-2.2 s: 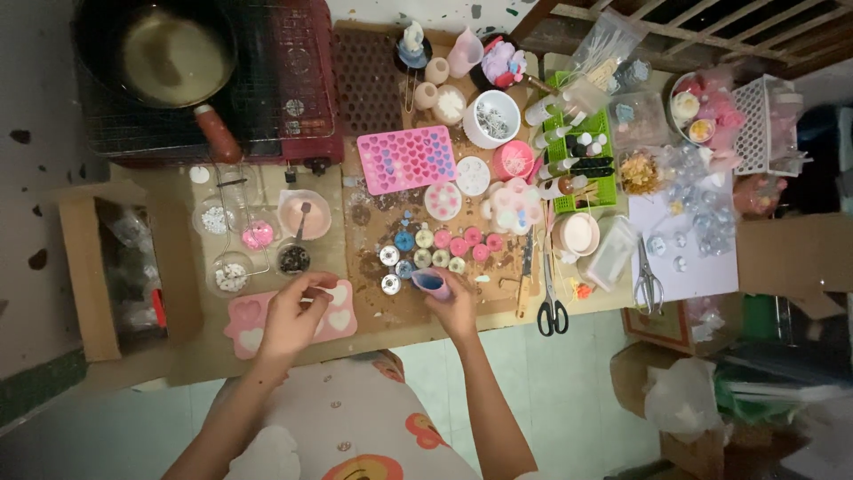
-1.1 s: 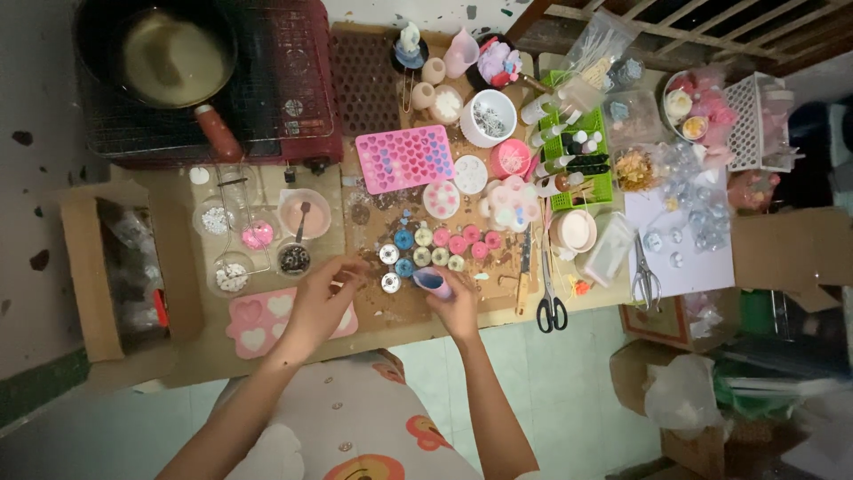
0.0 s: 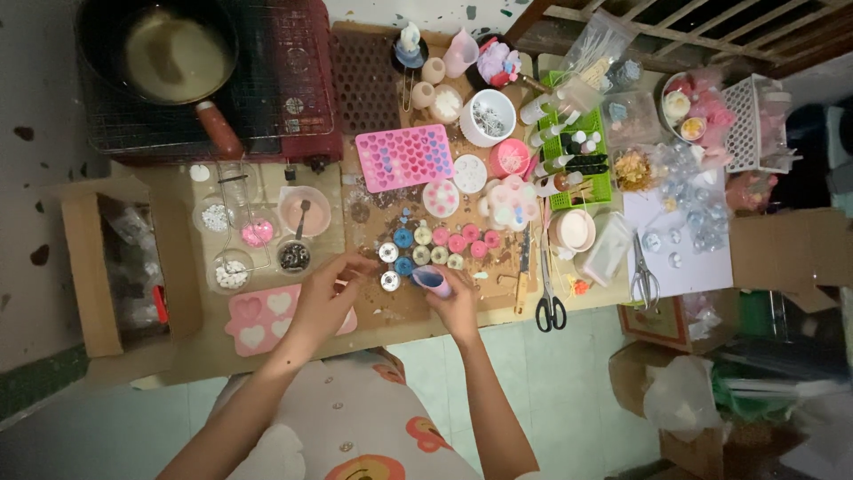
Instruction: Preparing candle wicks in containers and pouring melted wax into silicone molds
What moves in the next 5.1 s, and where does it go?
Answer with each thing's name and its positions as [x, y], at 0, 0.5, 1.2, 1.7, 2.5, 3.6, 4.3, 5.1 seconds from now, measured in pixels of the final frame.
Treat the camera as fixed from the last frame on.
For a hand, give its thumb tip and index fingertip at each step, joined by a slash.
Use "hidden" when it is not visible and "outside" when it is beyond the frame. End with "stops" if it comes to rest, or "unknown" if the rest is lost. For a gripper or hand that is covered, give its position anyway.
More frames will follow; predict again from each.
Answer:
small translucent pink pouring cup: [431, 280] [441, 278] [436, 254] [426, 240] [430, 245] [428, 250] [438, 253] [444, 270]
left hand: [358, 284]/[373, 266] [359, 283]/[372, 267] [351, 294]/[362, 277] [345, 282]/[354, 264] [358, 273]/[369, 256] [369, 271]/[381, 254] [369, 275]/[380, 258] [373, 282]/[386, 260]
right hand: [428, 296]/[431, 269] [429, 293]/[439, 268] [424, 264]/[436, 234] [423, 256]/[425, 227] [429, 264]/[428, 231] [428, 267]/[427, 236] [436, 271]/[442, 239] [443, 285]/[441, 255]

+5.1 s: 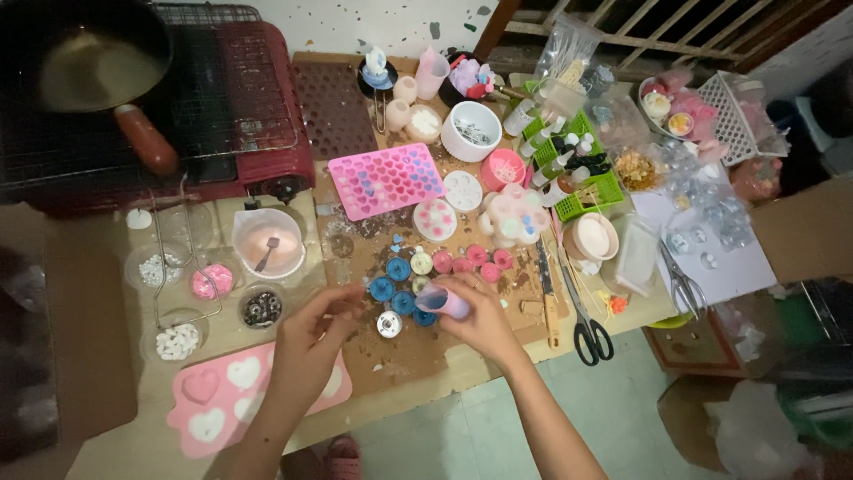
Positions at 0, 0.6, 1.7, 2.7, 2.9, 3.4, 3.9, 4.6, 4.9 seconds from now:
small translucent pink pouring cup: [441, 301] [448, 292] [466, 311] [442, 267] [436, 265] [437, 264] [433, 311] [424, 326] [424, 324]
right hand: [443, 321]/[434, 283] [447, 318]/[444, 275] [465, 332]/[461, 296] [439, 289]/[438, 252] [435, 287]/[431, 250] [437, 286]/[437, 249] [436, 334]/[423, 294] [425, 350]/[413, 309] [427, 346]/[412, 307]

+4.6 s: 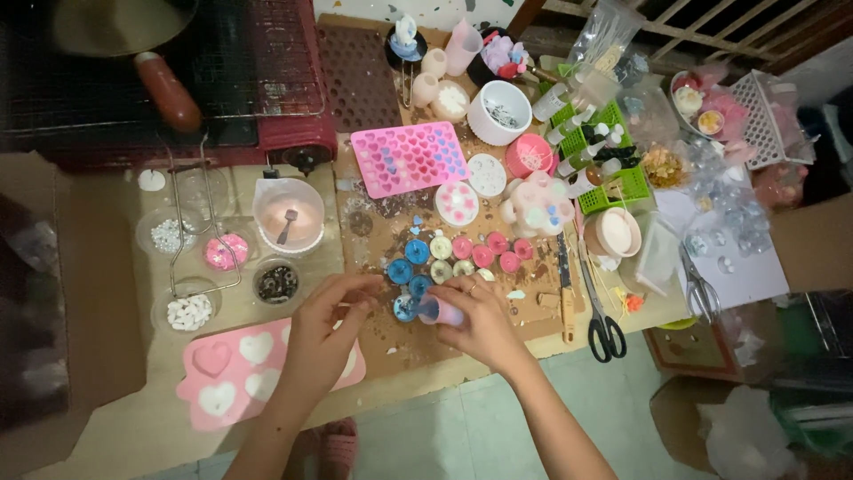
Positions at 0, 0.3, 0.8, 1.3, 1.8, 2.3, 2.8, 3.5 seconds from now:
small translucent pink pouring cup: [440, 311] [441, 309] [438, 309] [437, 317] [441, 319] [441, 319] [425, 320] [380, 212]
left hand: [366, 309]/[379, 283] [369, 310]/[382, 283] [369, 309]/[382, 282] [369, 306]/[383, 281] [368, 307]/[381, 281] [367, 307]/[380, 279] [360, 302]/[375, 276] [318, 295]/[328, 264]
right hand: [439, 335]/[430, 293] [442, 331]/[430, 291] [441, 335]/[427, 291] [443, 340]/[421, 296] [449, 341]/[422, 295] [448, 340]/[422, 297] [429, 341]/[410, 302] [373, 236]/[393, 192]

